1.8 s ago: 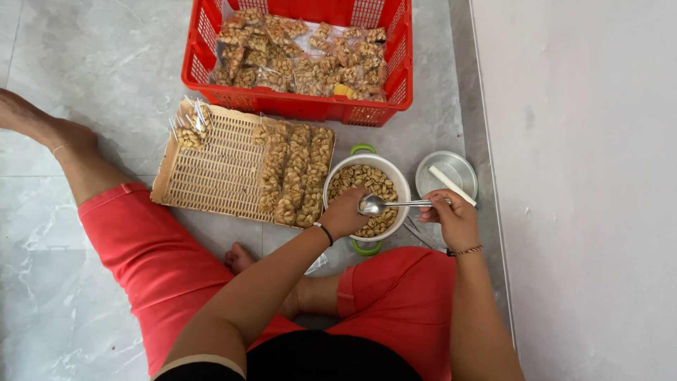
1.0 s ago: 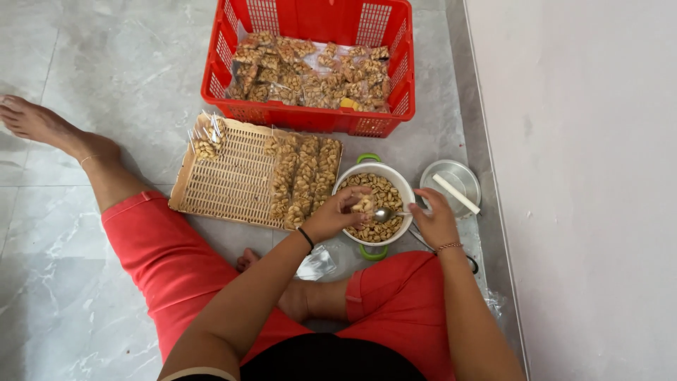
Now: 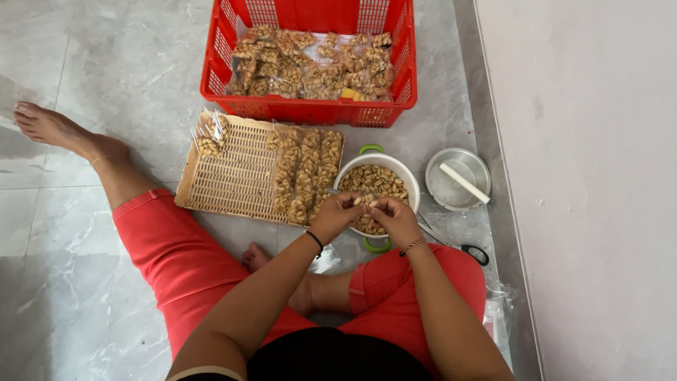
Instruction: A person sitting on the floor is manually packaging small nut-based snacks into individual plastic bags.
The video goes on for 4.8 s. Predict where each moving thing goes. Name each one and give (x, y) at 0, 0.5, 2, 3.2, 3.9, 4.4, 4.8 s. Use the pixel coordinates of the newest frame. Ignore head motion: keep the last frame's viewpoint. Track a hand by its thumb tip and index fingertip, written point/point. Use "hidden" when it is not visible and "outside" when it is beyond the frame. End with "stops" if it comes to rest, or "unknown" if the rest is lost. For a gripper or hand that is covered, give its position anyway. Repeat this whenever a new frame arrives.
small plastic bag filled with nuts: (366, 202) (367, 200) (366, 211) (274, 146) stops
left hand: (366, 206)/(365, 200) (366, 201)/(367, 195) (366, 201)/(370, 198) (269, 135)/(274, 137) (264, 138)/(262, 131) (249, 175)/(247, 161) (268, 270)/(272, 259)
right hand: (371, 210)/(373, 208) (371, 208)/(370, 212) (356, 224)/(369, 218) (360, 223)/(356, 218) (357, 223)/(353, 219) (370, 203)/(369, 206) (361, 190)/(356, 185)

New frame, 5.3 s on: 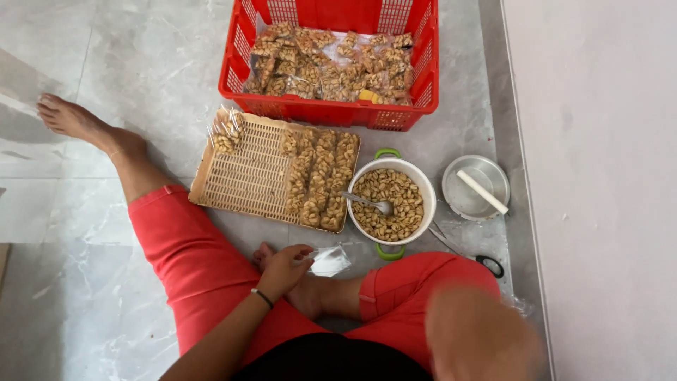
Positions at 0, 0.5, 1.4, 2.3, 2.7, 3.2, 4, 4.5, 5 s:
small empty clear plastic bag: (330, 259) (333, 259) (332, 246) (345, 239) (345, 242) (353, 234) (349, 241) (350, 242) (354, 232)
left hand: (310, 259)/(312, 249) (325, 263)/(322, 251) (330, 262)/(328, 238) (332, 236)/(328, 230) (349, 239)/(341, 228) (358, 234)/(351, 227) (344, 244)/(348, 230) (347, 244)/(352, 234) (350, 238)/(351, 225)
right hand: (387, 223)/(396, 208) (418, 238)/(417, 230) (351, 248)/(346, 244) (368, 231)/(365, 234) (345, 254)/(357, 248) (352, 245)/(364, 240) (348, 255)/(355, 240) (354, 251)/(352, 249) (353, 251)/(352, 240)

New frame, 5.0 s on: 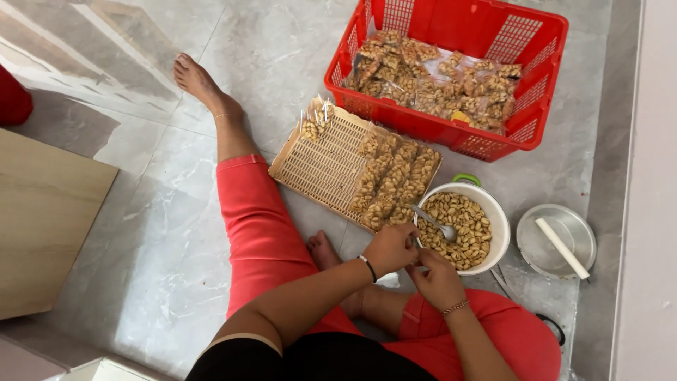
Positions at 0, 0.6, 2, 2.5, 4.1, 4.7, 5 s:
small empty clear plastic bag: (417, 246) (408, 243) (413, 256) (405, 264) (362, 257) (363, 264) (365, 262)
left hand: (412, 250)/(416, 238) (419, 267)/(414, 232) (409, 265)/(410, 254) (409, 274)/(405, 264) (376, 265)/(368, 250) (374, 270)/(366, 259) (375, 272)/(367, 260)
right hand: (410, 264)/(412, 254) (422, 253)/(417, 248) (418, 264)/(406, 257) (406, 271)/(401, 266) unknown

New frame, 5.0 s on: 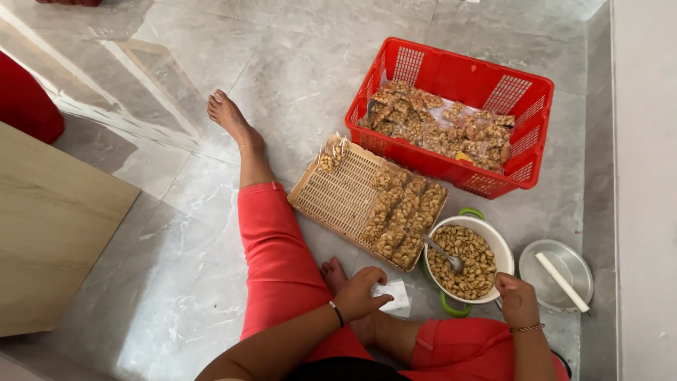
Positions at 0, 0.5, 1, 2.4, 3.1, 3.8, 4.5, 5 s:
metal spoon: (444, 253) (444, 253) (444, 253) (506, 246) (482, 261) (473, 267) (493, 271) (494, 271)
small empty clear plastic bag: (381, 288) (382, 288) (382, 288) (411, 318) (413, 283) (400, 268) (433, 260) (375, 250)
left hand: (391, 298)/(383, 287) (391, 298)/(384, 286) (392, 297)/(384, 285) (423, 332)/(416, 312) (425, 291)/(418, 276) (410, 279)/(404, 261) (442, 272)/(434, 259) (393, 256)/(380, 248)
right hand: (511, 284)/(508, 301) (526, 290)/(509, 292) (496, 248)/(479, 253) (525, 245)/(516, 247) (492, 261)/(485, 260) (496, 266)/(486, 266) (530, 279)/(515, 277) (521, 273)/(512, 276)

